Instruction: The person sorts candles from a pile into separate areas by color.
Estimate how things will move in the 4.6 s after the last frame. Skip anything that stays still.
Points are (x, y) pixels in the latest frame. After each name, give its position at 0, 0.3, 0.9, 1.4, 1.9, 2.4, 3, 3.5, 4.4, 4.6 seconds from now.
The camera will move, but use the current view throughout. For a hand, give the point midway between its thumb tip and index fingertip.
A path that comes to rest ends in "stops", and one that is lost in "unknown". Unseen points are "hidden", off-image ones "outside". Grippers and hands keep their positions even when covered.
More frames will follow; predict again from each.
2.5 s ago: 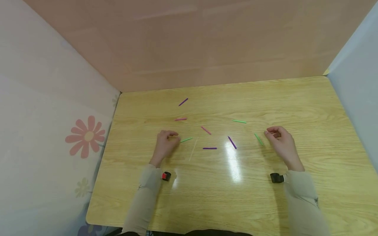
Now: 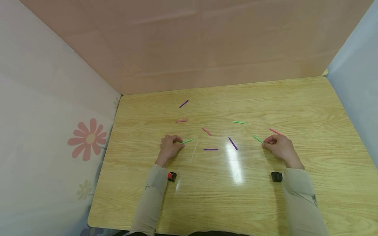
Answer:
green candle: (259, 140) (258, 140) (258, 141) (258, 141) (261, 139) (262, 138) (259, 137) (254, 131) (243, 109) (239, 107)
right hand: (269, 145) (268, 145) (268, 145) (269, 145) (271, 143) (272, 141) (267, 139) (261, 133) (250, 110) (247, 107)

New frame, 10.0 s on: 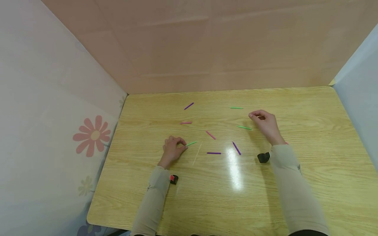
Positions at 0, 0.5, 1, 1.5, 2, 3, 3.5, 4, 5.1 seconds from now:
green candle: (245, 128) (245, 128) (245, 128) (244, 127) (244, 128) (244, 129) (243, 127) (244, 126) (246, 118)
right hand: (255, 115) (253, 123) (253, 128) (254, 129) (254, 129) (254, 131) (254, 130) (253, 130) (254, 121)

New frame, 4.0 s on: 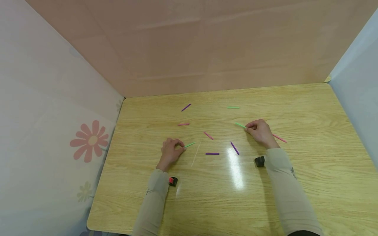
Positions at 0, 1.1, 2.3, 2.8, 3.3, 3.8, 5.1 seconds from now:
green candle: (241, 126) (243, 117) (245, 112) stops
right hand: (251, 129) (251, 120) (254, 116) stops

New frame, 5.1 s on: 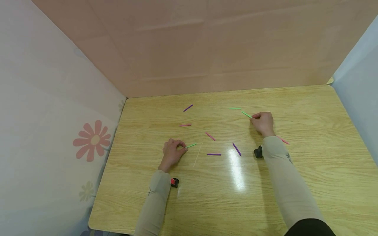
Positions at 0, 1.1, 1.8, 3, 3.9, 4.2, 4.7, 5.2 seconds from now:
right hand: (257, 119) (256, 119) (257, 119) (283, 133) (282, 137) stops

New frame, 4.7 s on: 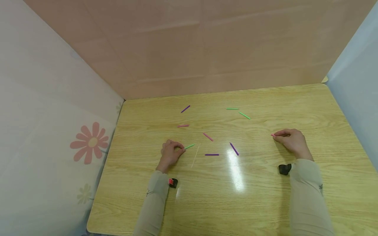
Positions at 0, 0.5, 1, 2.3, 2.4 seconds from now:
green candle: (189, 146) (189, 147) (186, 144) (196, 125) (196, 122)
left hand: (187, 151) (186, 151) (184, 148) (193, 128) (193, 126)

